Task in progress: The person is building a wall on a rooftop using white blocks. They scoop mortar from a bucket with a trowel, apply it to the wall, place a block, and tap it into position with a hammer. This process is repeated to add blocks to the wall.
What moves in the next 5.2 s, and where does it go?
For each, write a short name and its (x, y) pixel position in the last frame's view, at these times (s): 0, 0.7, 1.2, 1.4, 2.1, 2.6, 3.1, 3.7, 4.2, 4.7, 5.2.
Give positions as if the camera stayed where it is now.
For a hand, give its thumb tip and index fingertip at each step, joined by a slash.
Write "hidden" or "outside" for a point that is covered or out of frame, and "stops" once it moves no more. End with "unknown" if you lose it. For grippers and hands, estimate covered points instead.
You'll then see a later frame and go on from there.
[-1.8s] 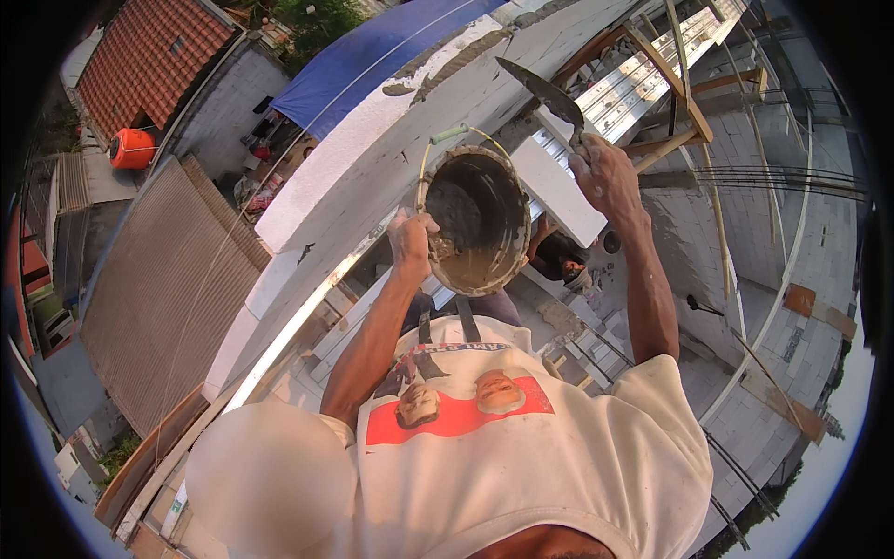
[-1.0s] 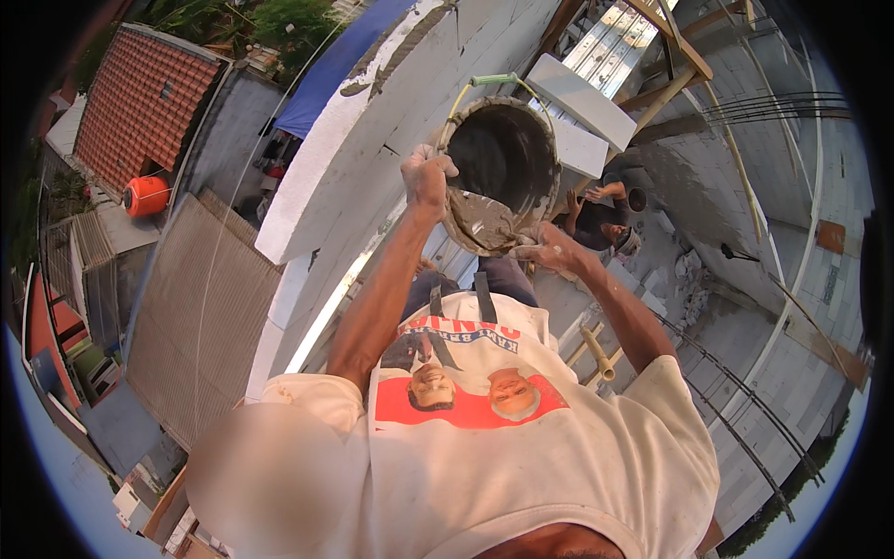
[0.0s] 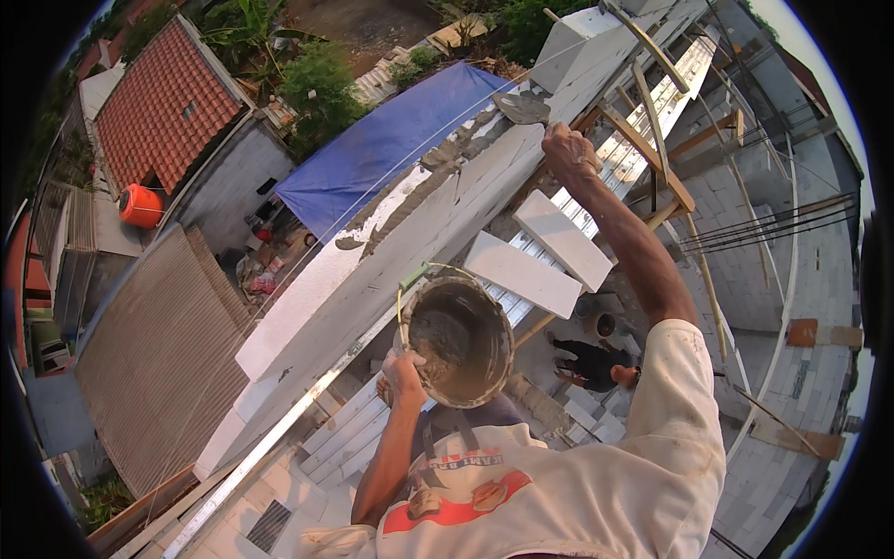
black mortar bucket with yellow handle: (457, 341) (473, 332) (464, 357) (457, 360) (479, 312) (502, 285) (511, 284) (515, 296) (506, 296) (486, 298) (463, 313)
steel trowel with wooden handle: (532, 112) (508, 318) (460, 370) (455, 387) (553, 159) (565, 87) (582, 88) (562, 107) (510, 310) (489, 302) (467, 319)
white concrete block: (522, 274) (522, 274) (522, 274) (522, 274) (522, 274) (522, 274) (522, 274) (522, 274) (522, 274) (528, 255) (521, 259)
left hand: (418, 359)/(412, 348) (431, 333)/(417, 331) (423, 336)/(404, 337) (417, 340)/(402, 338) (436, 325)/(429, 320) (459, 315)/(453, 316) (467, 316)/(458, 310) (466, 331)/(460, 325) (459, 332)/(454, 321) (439, 341)/(434, 330) (417, 362)/(414, 351)
right hand: (561, 146)/(558, 131) (534, 357)/(538, 342) (475, 401)/(484, 393) (465, 417)/(467, 403) (572, 182)/(584, 185) (595, 96)/(597, 109) (614, 92)/(612, 105) (594, 106)/(593, 114) (523, 339)/(523, 328) (526, 282)/(535, 253) (523, 305)/(533, 277)

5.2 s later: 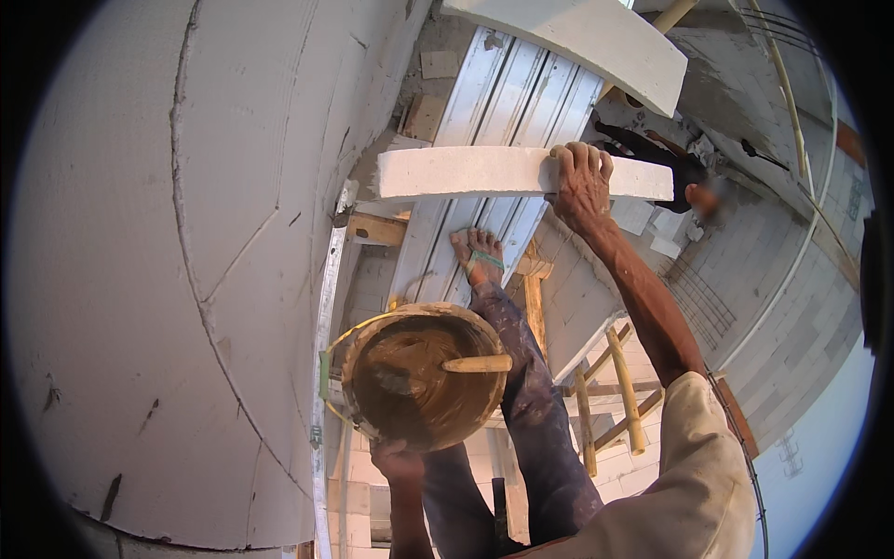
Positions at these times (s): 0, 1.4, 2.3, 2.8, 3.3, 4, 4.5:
black mortar bucket with yellow handle: (425, 376) (497, 217) stops
steel trowel with wooden handle: (440, 368) (539, 214) stops
white concrete block: (524, 172) (562, 435) hidden hidden hidden hidden hidden
left hand: (396, 448)/(385, 413) (498, 455)/(430, 411) unknown
right hand: (553, 198)/(558, 139) (594, 497)/(625, 463) unknown

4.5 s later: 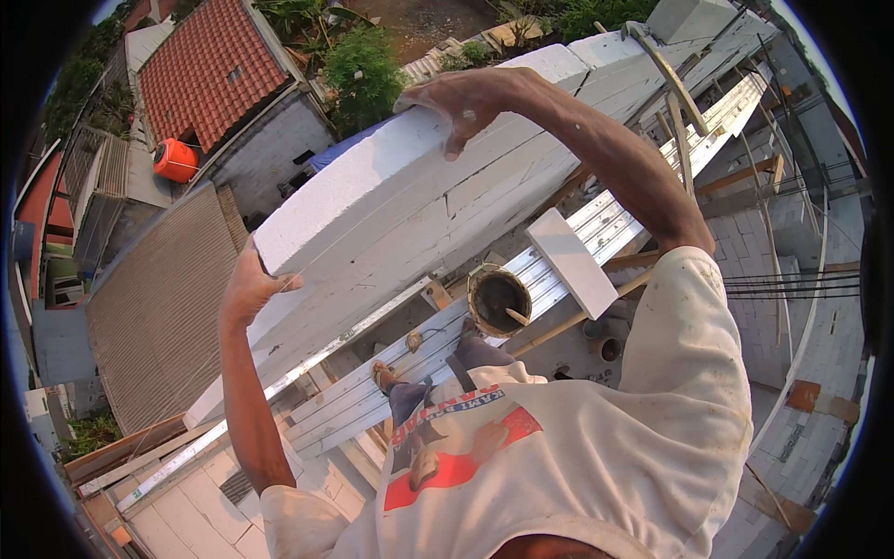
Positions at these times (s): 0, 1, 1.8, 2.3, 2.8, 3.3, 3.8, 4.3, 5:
white concrete block: (412, 157) (442, 135) (449, 131) (406, 156) (305, 227) (403, 171) (423, 152) (444, 156) (379, 143)
claw hammer with wooden handle: (669, 75) (662, 63) (620, 72) (602, 79) (521, 283) (297, 370) (301, 341) (332, 317) (476, 412)
left hand: (311, 285)/(276, 231) (447, 157)/(437, 87) (446, 152)/(447, 86) (463, 142)/(456, 86) (310, 309)/(295, 285) (301, 228)/(304, 184) (304, 228)/(308, 183) (306, 227)/(309, 183) (422, 377)/(428, 357)
right hand: (454, 161)/(409, 108) (654, 92)/(654, 89) (634, 95)/(632, 69) (625, 111)/(621, 80) (498, 308)/(500, 289) (320, 387)/(298, 358) (319, 354)/(303, 323) (333, 345)/(337, 311) (472, 410)/(469, 411)

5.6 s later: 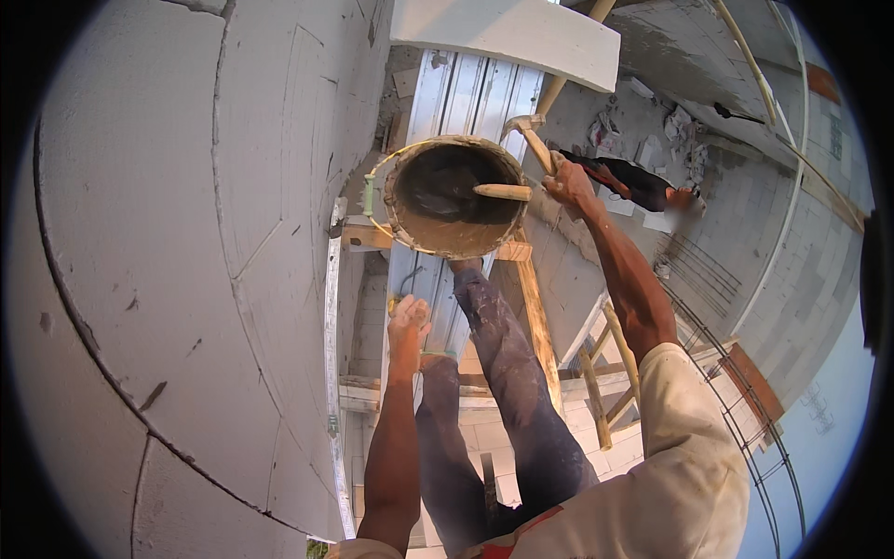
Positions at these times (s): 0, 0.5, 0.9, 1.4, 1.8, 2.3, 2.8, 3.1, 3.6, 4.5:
black mortar bucket with yellow handle: (455, 197) (460, 190) (452, 245) (488, 481) outside outside (438, 522) (441, 491) (441, 511) outside
steel trowel with wooden handle: (482, 190) (474, 185) (453, 237) (488, 326) (505, 434) (494, 544) hidden hidden hidden (509, 545)
claw hammer with wooden handle: (539, 150) (485, 121) stops
left hand: (420, 306)/(412, 298) (432, 230)/(427, 224) (412, 288)/(401, 278) (373, 460)/(345, 496) outside/(321, 556) outside (373, 533)/(371, 507) (388, 516)/(374, 486) (378, 527)/(363, 496) outside
right hand: (545, 180)/(549, 158) (514, 143)/(516, 124) (482, 246)/(482, 235) (541, 371)/(545, 355) (556, 487)/(544, 452) outside/(553, 558) unknown

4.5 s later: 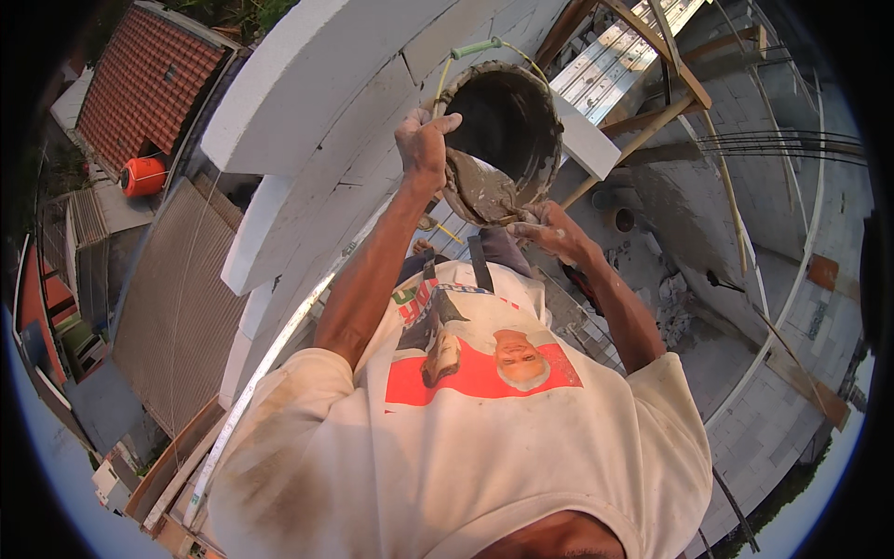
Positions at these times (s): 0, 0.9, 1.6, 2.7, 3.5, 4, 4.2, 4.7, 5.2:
black mortar bucket with yellow handle: (496, 141) (476, 176) (478, 163) (467, 147) (466, 142) (513, 115) (525, 102) (512, 98) (503, 131)
steel trowel with wooden handle: (493, 197) outside (522, 149) outside outside (530, 127) (517, 160) (558, 58) outside
left hand: (451, 117)/(439, 120) (432, 177)/(426, 177) (429, 160)/(425, 153) (420, 148)/(411, 148) (421, 145)/(410, 139) (468, 104)/(449, 100) (485, 88)/(462, 88) (461, 101)/(447, 93) (462, 140)/(450, 135)
right hand: (514, 230)/(521, 229) outside (533, 183)/(538, 163) (520, 46)/(514, 25) outside (548, 162)/(549, 151) (544, 189)/(548, 183) (590, 96)/(590, 106) outside

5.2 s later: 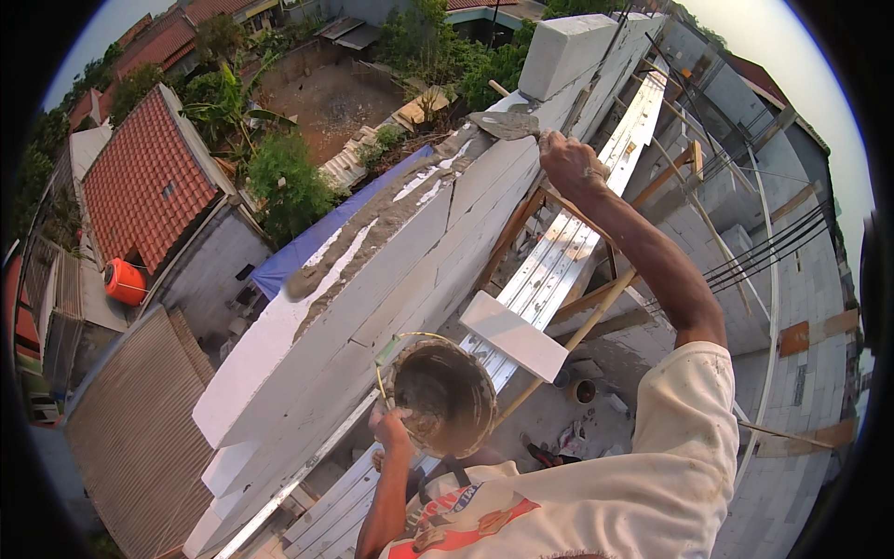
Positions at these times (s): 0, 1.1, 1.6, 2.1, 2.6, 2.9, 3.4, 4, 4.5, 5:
black mortar bucket with yellow handle: (440, 400) (493, 348) (482, 342) (451, 379) (446, 396) (445, 392) (445, 400) (445, 401) (453, 393) (452, 390)
steel trowel with wooden handle: (520, 127) (490, 352) (480, 375) (560, 157) (559, 103) (581, 56) (594, 63) (449, 408) (467, 396) (467, 394)
white concrete block: (514, 335) (514, 335) (514, 335) (514, 335) (514, 335) (514, 335) (514, 335) (514, 335) (514, 335) (493, 320)
left hand: (404, 411)/(394, 403) (451, 343)/(436, 338) (439, 344)/(427, 333) (417, 391)/(406, 386) (414, 413)/(401, 404) (415, 412)/(403, 403) (414, 417)/(405, 406) (417, 417)/(412, 405) (422, 402)/(421, 396) (422, 393)/(422, 392)
right hand: (555, 156)/(551, 140) (505, 381)/(507, 371) (504, 403)/(505, 390) (591, 183)/(607, 176) (589, 111)/(599, 110) (609, 66)/(615, 67) (620, 82)/(620, 82) (466, 424)/(469, 412) (504, 353)/(515, 331) (512, 346)/(525, 323)

